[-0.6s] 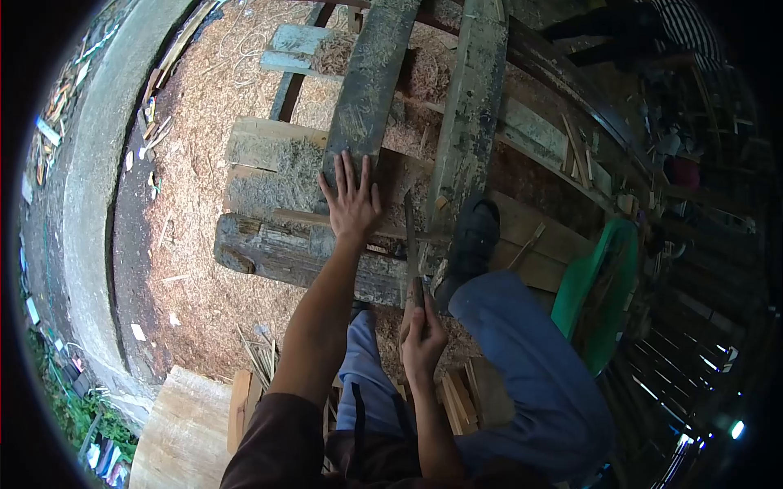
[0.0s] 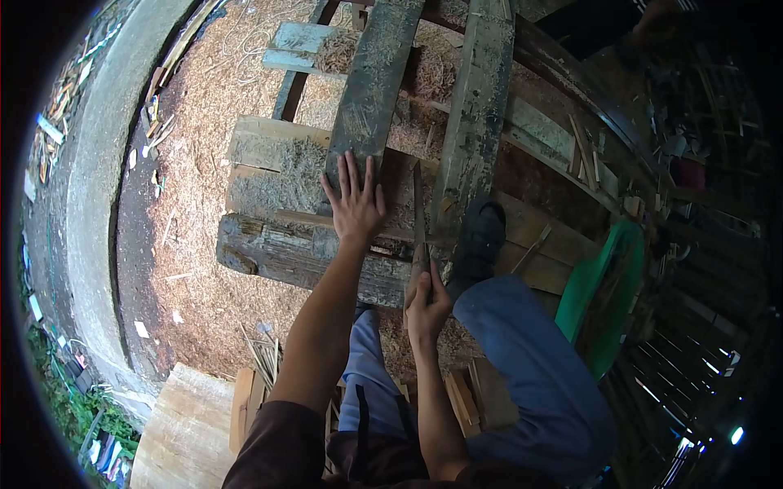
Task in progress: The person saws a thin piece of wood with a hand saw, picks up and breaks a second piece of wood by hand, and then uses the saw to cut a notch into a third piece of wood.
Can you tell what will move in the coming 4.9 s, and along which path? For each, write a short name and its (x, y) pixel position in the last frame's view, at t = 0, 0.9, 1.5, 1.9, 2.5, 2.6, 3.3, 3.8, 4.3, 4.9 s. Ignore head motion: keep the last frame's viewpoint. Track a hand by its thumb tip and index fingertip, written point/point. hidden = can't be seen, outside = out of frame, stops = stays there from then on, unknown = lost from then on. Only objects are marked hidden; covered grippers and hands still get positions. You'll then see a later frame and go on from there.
hand saw with wooden handle: (421, 232) (431, 239) (418, 229) (418, 240) (418, 266) (420, 243) (418, 268) (418, 256) (420, 292) (417, 276)
right hand: (423, 273)/(426, 261) (433, 293)/(450, 271) (419, 271)/(427, 257) (422, 294)/(427, 281) (420, 306)/(427, 292) (423, 284)/(429, 273) (420, 312)/(426, 297) (419, 314)/(429, 294) (423, 335)/(433, 312) (417, 328)/(426, 308)

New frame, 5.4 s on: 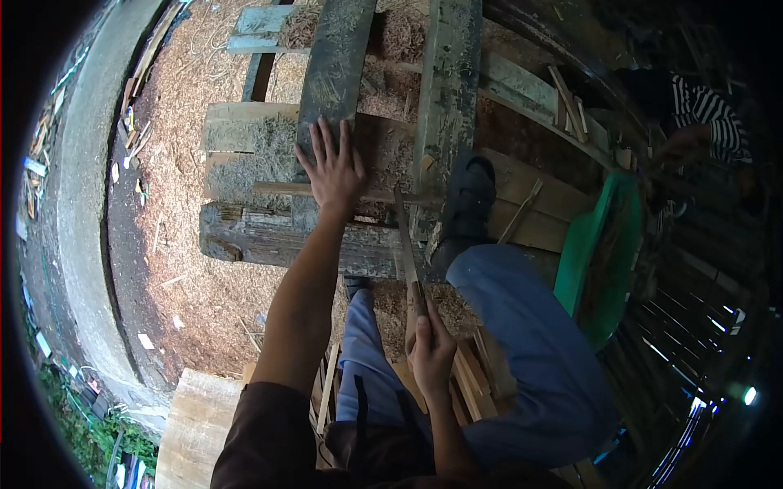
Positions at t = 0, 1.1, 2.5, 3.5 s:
hand saw with wooden handle: (410, 263) (405, 228) (410, 250) (415, 258)
right hand: (420, 318)/(423, 299) (411, 286)/(418, 268) (418, 295)/(422, 273) (424, 296)/(429, 275)

